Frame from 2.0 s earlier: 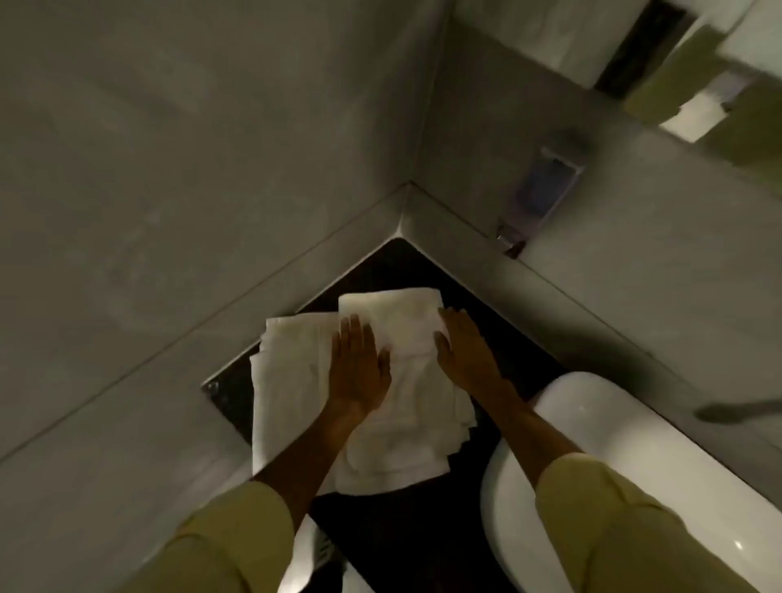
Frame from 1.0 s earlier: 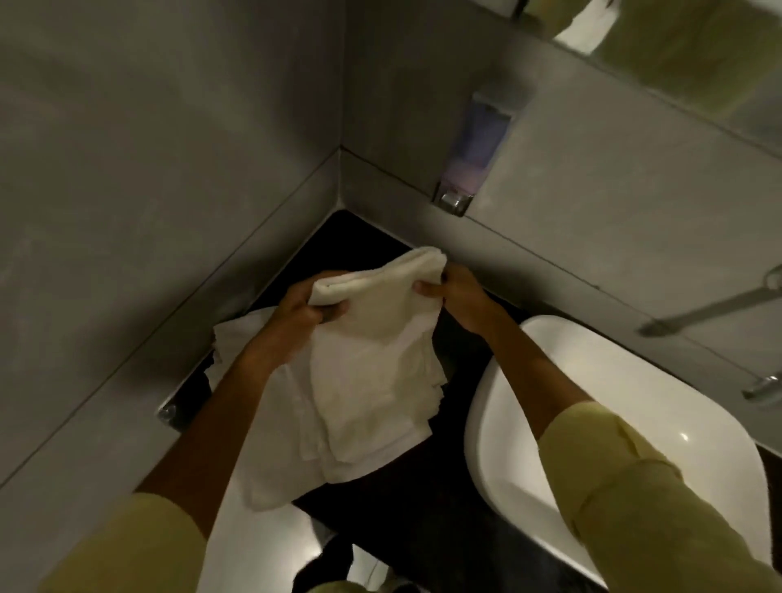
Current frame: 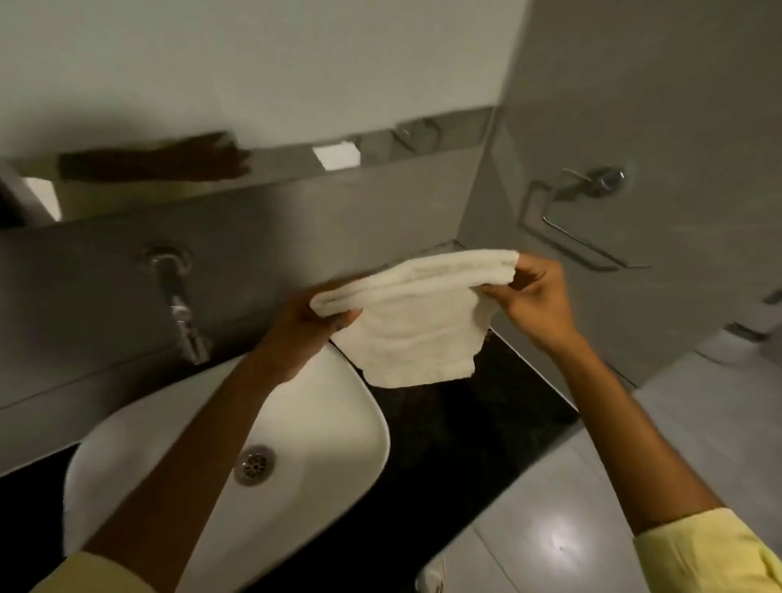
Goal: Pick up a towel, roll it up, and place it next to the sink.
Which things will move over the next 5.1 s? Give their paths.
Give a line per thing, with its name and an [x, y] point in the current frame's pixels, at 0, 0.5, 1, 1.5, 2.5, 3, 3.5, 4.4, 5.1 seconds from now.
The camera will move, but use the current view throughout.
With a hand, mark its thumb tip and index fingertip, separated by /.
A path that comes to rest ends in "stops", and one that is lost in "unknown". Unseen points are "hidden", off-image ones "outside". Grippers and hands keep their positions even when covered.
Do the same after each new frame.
white hand towel: [418, 318] [461, 396] [453, 399] [452, 410] [454, 413] [460, 417] [458, 421] [461, 433] [470, 445]
left hand: [358, 315]/[363, 307] [433, 344]/[408, 330] [476, 423]/[454, 392] [432, 349]/[425, 323] [424, 353]/[428, 343] [429, 374]/[431, 361] [427, 375]/[434, 361] [433, 397]/[440, 373] [448, 431]/[457, 419]
right hand: [475, 290]/[473, 265] [484, 342]/[485, 337] [456, 393]/[445, 374] [459, 346]/[458, 331] [475, 362]/[462, 345] [482, 369]/[476, 367] [481, 383]/[473, 367] [489, 394]/[475, 376] [502, 434]/[492, 411]

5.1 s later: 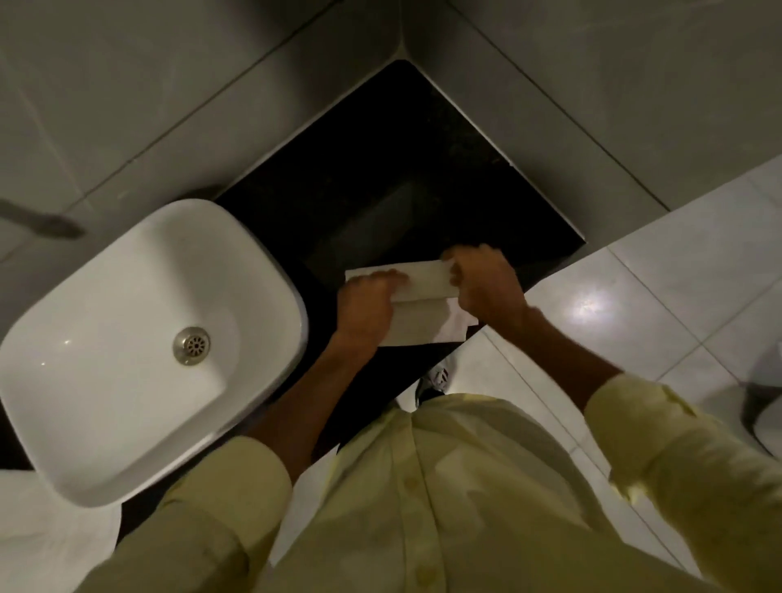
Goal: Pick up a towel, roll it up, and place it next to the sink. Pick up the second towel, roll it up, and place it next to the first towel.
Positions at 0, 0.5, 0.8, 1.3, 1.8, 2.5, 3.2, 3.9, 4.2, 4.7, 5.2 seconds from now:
white hand towel: [418, 300] [418, 285] [420, 284] [421, 295] [357, 228] [301, 183] hidden hidden [304, 182] stops
white hand towel: [51, 538] [51, 538] [51, 538] [51, 538] [51, 538] [51, 538] [51, 538] outside outside [243, 148] [444, 248]
left hand: [384, 292]/[400, 272] [394, 288]/[402, 255] [387, 307]/[401, 280] [398, 324]/[415, 269] [327, 234]/[349, 202] [279, 206]/[261, 143] outside outside outside outside [363, 187]/[363, 172]
right hand: [457, 284]/[446, 257] [446, 290]/[435, 257] [451, 303]/[446, 279] [451, 316]/[435, 272] [364, 260]/[359, 214] [301, 230]/[300, 177] outside outside outside outside [446, 185]/[443, 164]

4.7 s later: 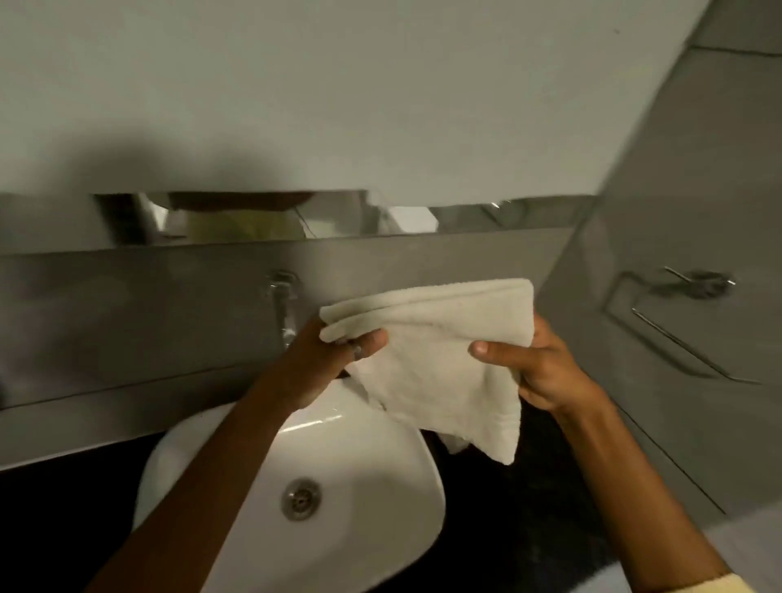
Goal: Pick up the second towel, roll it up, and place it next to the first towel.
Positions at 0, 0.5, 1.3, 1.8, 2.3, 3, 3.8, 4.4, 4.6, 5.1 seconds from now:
white hand towel: [440, 364] [554, 476] [531, 499] [524, 506] [533, 519] [535, 516] [539, 524] [547, 525] [550, 527] [553, 539]
left hand: [378, 338]/[391, 325] [538, 416]/[530, 407] [569, 532]/[540, 482] [521, 443]/[518, 413] [503, 465]/[515, 443] [513, 453]/[520, 447] [517, 475]/[522, 463] [518, 513]/[525, 503] [529, 475]/[532, 459] [515, 534]/[523, 505]
right hand: [469, 351]/[461, 311] [587, 435]/[582, 421] [550, 483]/[539, 455] [550, 461]/[550, 432] [580, 495]/[569, 475] [577, 481]/[571, 468] [582, 505]/[570, 488] [573, 555]/[574, 523] [580, 510]/[570, 482] [582, 566]/[574, 524]

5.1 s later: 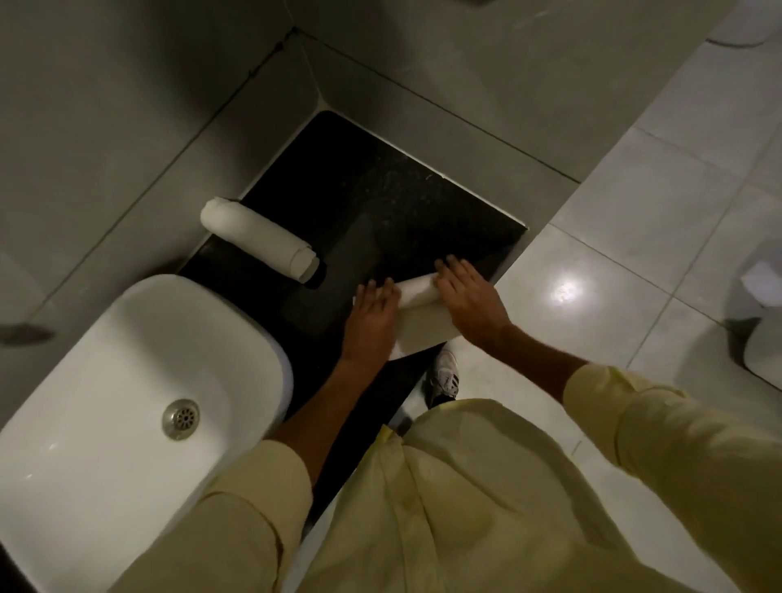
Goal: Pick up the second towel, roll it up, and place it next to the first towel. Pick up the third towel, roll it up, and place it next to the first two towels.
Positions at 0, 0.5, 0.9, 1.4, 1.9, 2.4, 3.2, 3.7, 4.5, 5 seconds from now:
white hand towel: [420, 308] [425, 315] [419, 301] [429, 299] [354, 226] [276, 203] stops
white hand towel: hidden hidden hidden hidden hidden hidden outside outside outside [250, 398]
left hand: [386, 324]/[389, 291] [398, 319]/[400, 283] [396, 312]/[397, 286] [407, 334]/[406, 304] [357, 228]/[316, 195] [297, 235]/[242, 235] [184, 331]/[127, 321] outside outside [134, 527]/[142, 465]
right hand: [457, 310]/[442, 278] [455, 308]/[435, 281] [449, 305]/[435, 271] [453, 315]/[442, 290] [376, 249]/[365, 221] [290, 220]/[285, 192] [198, 307]/[175, 260] outside outside [158, 437]/[158, 379]

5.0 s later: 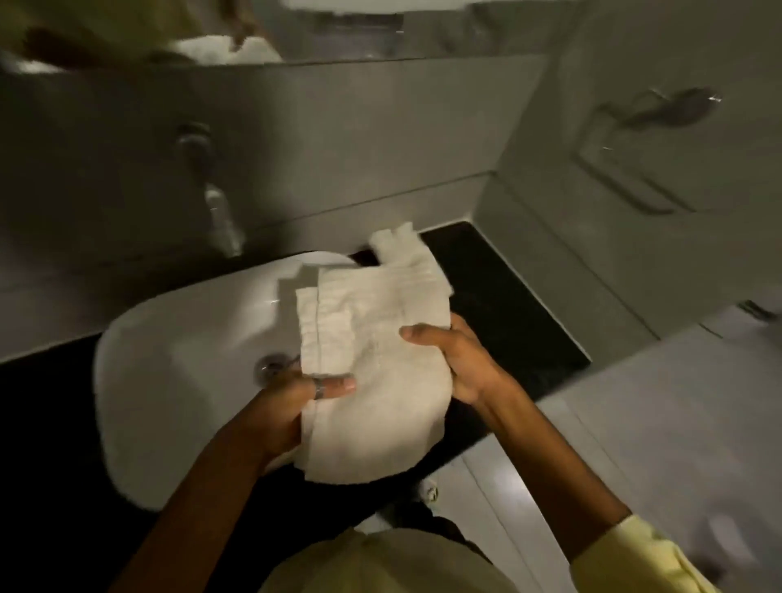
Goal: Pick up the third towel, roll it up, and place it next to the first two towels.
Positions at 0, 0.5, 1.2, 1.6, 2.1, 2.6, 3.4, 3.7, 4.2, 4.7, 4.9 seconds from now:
white hand towel: [374, 373] [498, 338] [476, 373] [475, 376] [477, 378] [476, 379] [476, 383] [482, 379] [485, 373] [483, 377] [482, 383]
left hand: [361, 390]/[361, 356] [500, 341]/[485, 319] [508, 315]/[509, 290] [508, 314]/[502, 299] [490, 323]/[493, 315] [496, 314]/[504, 311] [498, 331]/[503, 314] [502, 327]/[507, 322] [504, 344]/[506, 332] [504, 346]/[508, 338] [484, 384]/[503, 364]
right hand: [402, 337]/[398, 305] [543, 328]/[544, 331] [524, 329]/[528, 300] [525, 320]/[525, 305] [536, 342]/[532, 325] [537, 332]/[529, 317] [536, 347]/[525, 330] [536, 341]/[530, 331] [531, 356]/[531, 342] [527, 365]/[529, 344] [526, 395]/[530, 376]

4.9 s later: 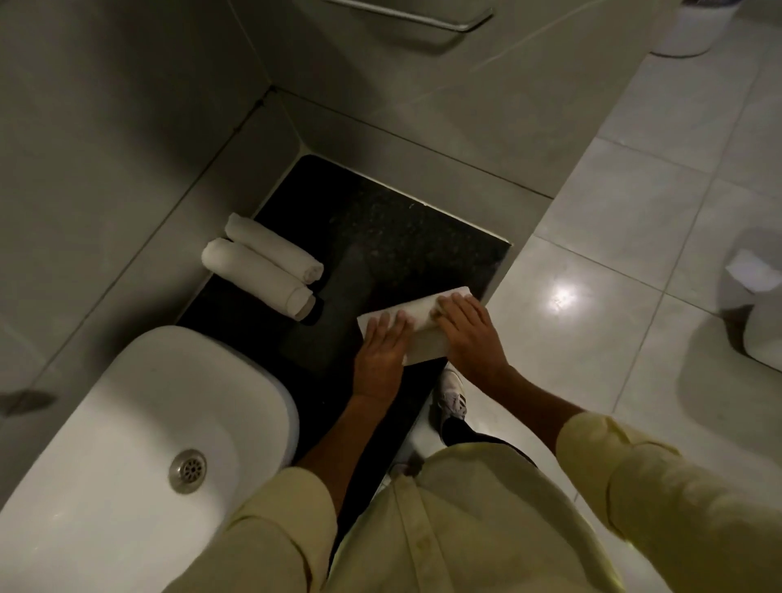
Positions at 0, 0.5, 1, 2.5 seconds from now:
white hand towel: [420, 320] [422, 331] [422, 327] [275, 219]
left hand: [397, 352]/[405, 321] [403, 333]/[411, 306] [407, 357]/[406, 317] [265, 254]/[221, 261]
right hand: [445, 337]/[442, 313] [436, 323]/[433, 295] [447, 357]/[442, 322] [278, 236]/[271, 201]

